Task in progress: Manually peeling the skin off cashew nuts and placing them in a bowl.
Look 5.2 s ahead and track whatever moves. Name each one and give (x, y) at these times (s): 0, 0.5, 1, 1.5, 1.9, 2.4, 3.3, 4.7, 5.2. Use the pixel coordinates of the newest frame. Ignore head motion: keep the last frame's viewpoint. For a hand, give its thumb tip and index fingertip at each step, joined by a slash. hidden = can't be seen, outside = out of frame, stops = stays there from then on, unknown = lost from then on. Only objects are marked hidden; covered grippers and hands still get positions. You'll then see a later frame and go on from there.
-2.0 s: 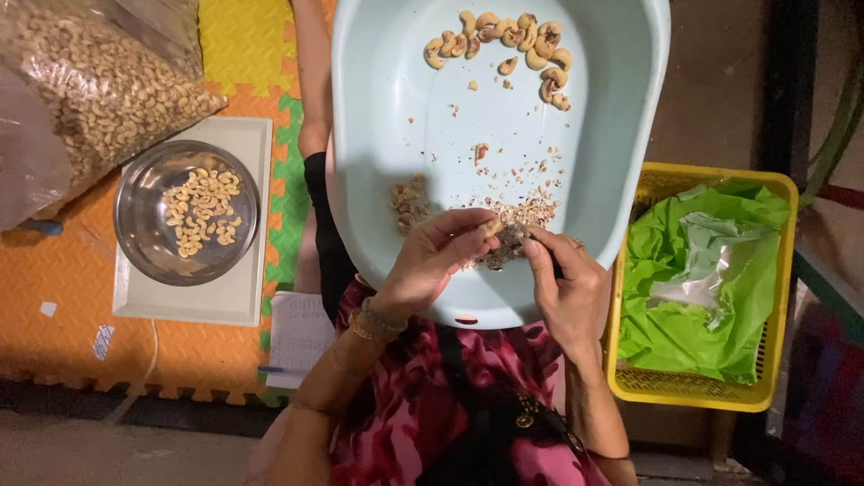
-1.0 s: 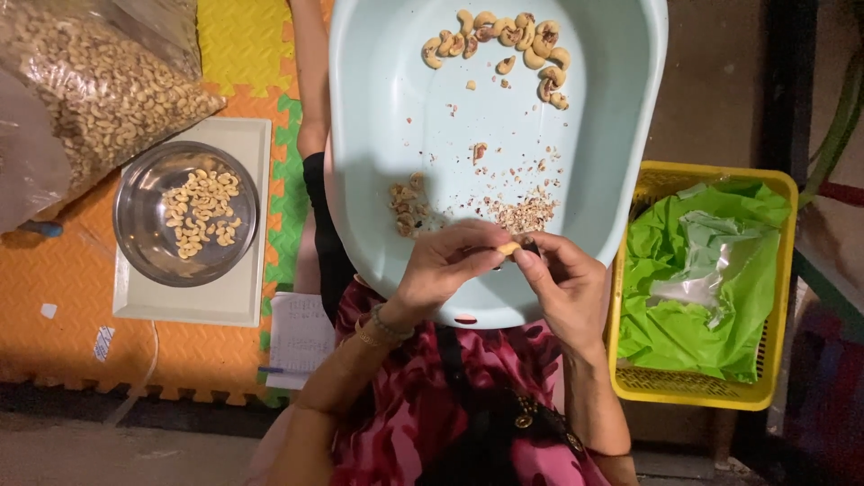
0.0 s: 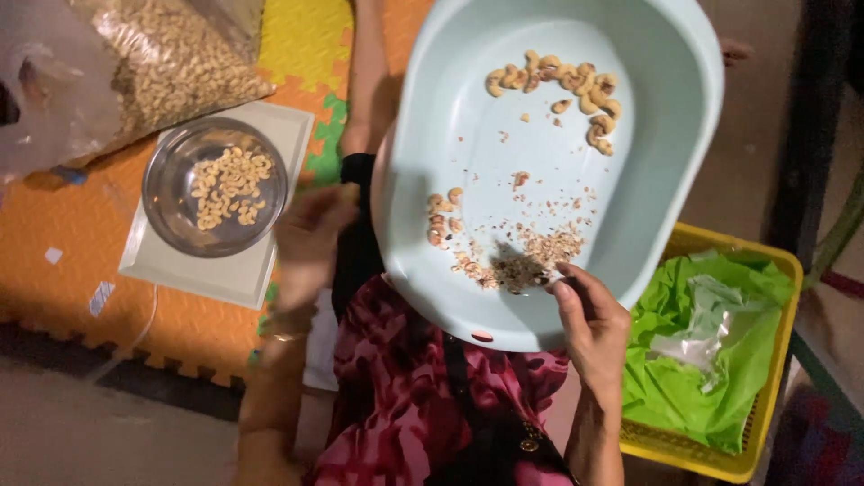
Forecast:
small dark-handled peeling knife: (555, 278) (547, 270) (559, 285) (550, 277) (543, 282) (539, 284) (536, 282) (538, 288) (541, 289)
pale cashew nut: (351, 194) (494, 258) (529, 271) (533, 261) (532, 258) (531, 261) (520, 270) stops
left hand: (348, 201)/(343, 190) (486, 272)/(482, 255) (521, 284)/(529, 259) (521, 268)/(529, 249) (520, 271)/(524, 254) (520, 277)/(520, 262) (513, 284)/(511, 271) (519, 280)/(514, 266) (514, 273)/(516, 265)
right hand: (558, 287)/(558, 268) (535, 277)/(537, 254) (540, 275)/(539, 262) (554, 286)/(547, 266) (546, 290)/(541, 267) (541, 292)/(536, 272) (537, 289)/(532, 271) (539, 293)/(536, 271) (543, 296)/(537, 276)

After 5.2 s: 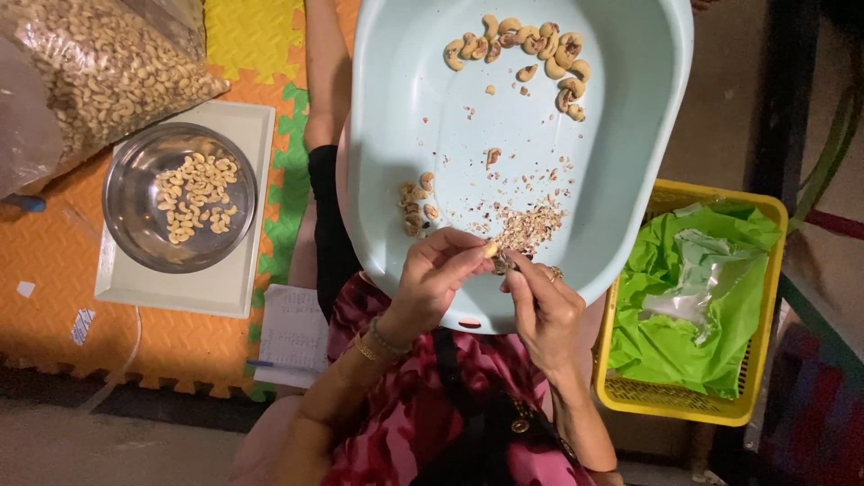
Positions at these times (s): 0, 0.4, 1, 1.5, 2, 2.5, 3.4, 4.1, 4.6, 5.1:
small dark-handled peeling knife: (512, 266) (510, 267) (514, 264) (515, 276) (511, 276) (516, 272) (512, 271) (509, 257) (524, 248) (511, 260)
pale cashew nut: (490, 250) (495, 247) (496, 254) (496, 261) (492, 253) (490, 249) (497, 247) (494, 237) stops
left hand: (482, 253)/(483, 245) (481, 250)/(485, 242) (485, 257)/(487, 247) (484, 257)/(486, 239) (483, 254)/(490, 236) (482, 263)/(490, 231) (488, 263)/(494, 230) (485, 255)/(491, 224) (486, 253)/(492, 221) (484, 240)/(494, 212)
right hand: (514, 273)/(506, 253) (511, 274)/(504, 253) (519, 269)/(514, 247) (515, 279)/(505, 260) (511, 282)/(498, 261) (517, 278)/(507, 257) (513, 271)/(508, 250) (513, 261)/(506, 241) (524, 255)/(517, 236) (516, 267)/(508, 247)

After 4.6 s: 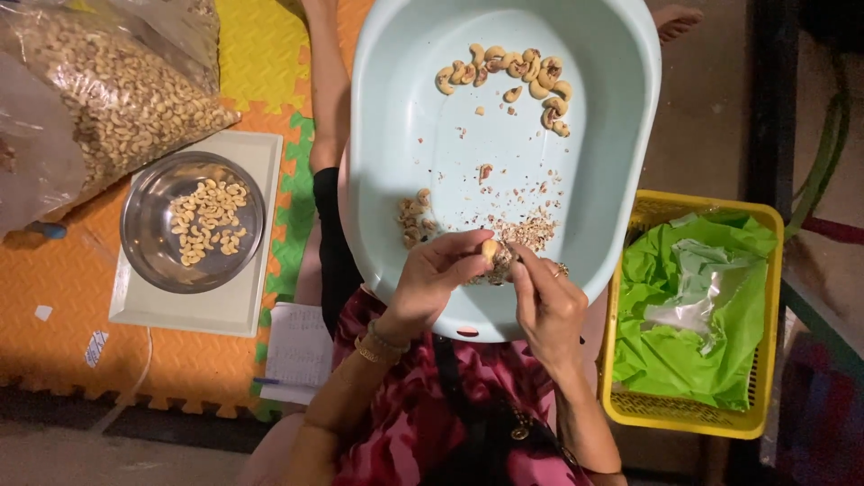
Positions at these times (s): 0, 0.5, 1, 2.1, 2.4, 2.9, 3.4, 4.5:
small dark-handled peeling knife: (516, 259) (504, 270) (503, 271) (504, 273) (504, 272) (511, 270) stops
left hand: (479, 265)/(484, 235) (477, 252)/(486, 226) (478, 262)/(484, 231) (482, 265)/(492, 234) (484, 266)/(490, 234) (486, 271)/(492, 239) (486, 272)/(488, 243) (488, 279)/(490, 251)

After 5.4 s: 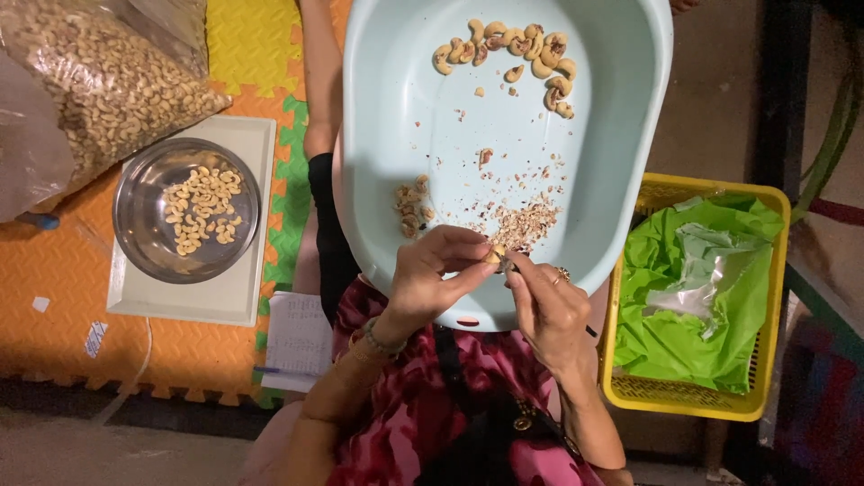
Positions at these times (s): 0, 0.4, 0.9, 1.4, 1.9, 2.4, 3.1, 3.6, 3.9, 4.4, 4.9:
small dark-handled peeling knife: (510, 266) (531, 269) (531, 268) (512, 272) (506, 275) (505, 268) (509, 267) (505, 269) (502, 269) (518, 258) (526, 257)
left hand: (491, 271)/(482, 239) (497, 272)/(491, 249) (495, 279)/(498, 251) (488, 273)/(494, 238) (486, 273)/(494, 239) (484, 273)/(492, 239) (479, 266)/(488, 234) (480, 265)/(489, 234) (480, 267)/(489, 234) (487, 277)/(494, 246) (407, 244)/(408, 220)

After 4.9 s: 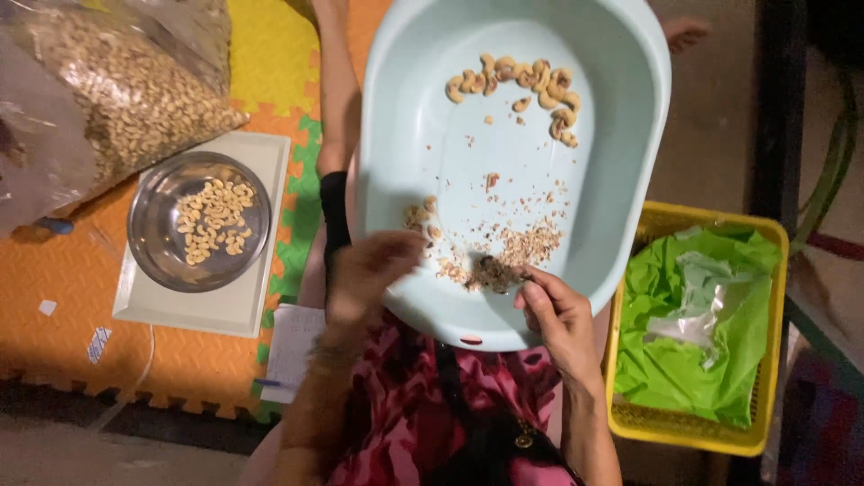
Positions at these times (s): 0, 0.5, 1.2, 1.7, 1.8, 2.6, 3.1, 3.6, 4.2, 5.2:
small dark-handled peeling knife: (527, 281) (553, 317) (565, 314) (573, 300) (565, 292) (565, 259) (582, 252) (578, 252) (540, 273) (539, 274)
curved cashew nut with skin patches: (454, 89) (454, 89) (488, 211) (508, 280) (498, 270) (493, 278) (513, 280) (521, 279) (507, 257) (529, 253)
left hand: (413, 263)/(414, 241) (243, 206)/(220, 171) (455, 115)/(460, 111) (539, 273)/(545, 257) (524, 266)/(533, 249) (517, 283)/(529, 250) (525, 290)/(541, 251) (528, 286)/(545, 249) (497, 265)/(521, 228) (510, 267)/(520, 229)
right hand: (532, 288)/(518, 271) (543, 285)/(535, 260) (559, 279)/(552, 256) (566, 266)/(562, 259) (553, 256)/(555, 245) (543, 257)/(545, 252) (564, 258)/(565, 252) (580, 262)/(568, 249) (546, 287)/(536, 262) (543, 284)/(533, 264)

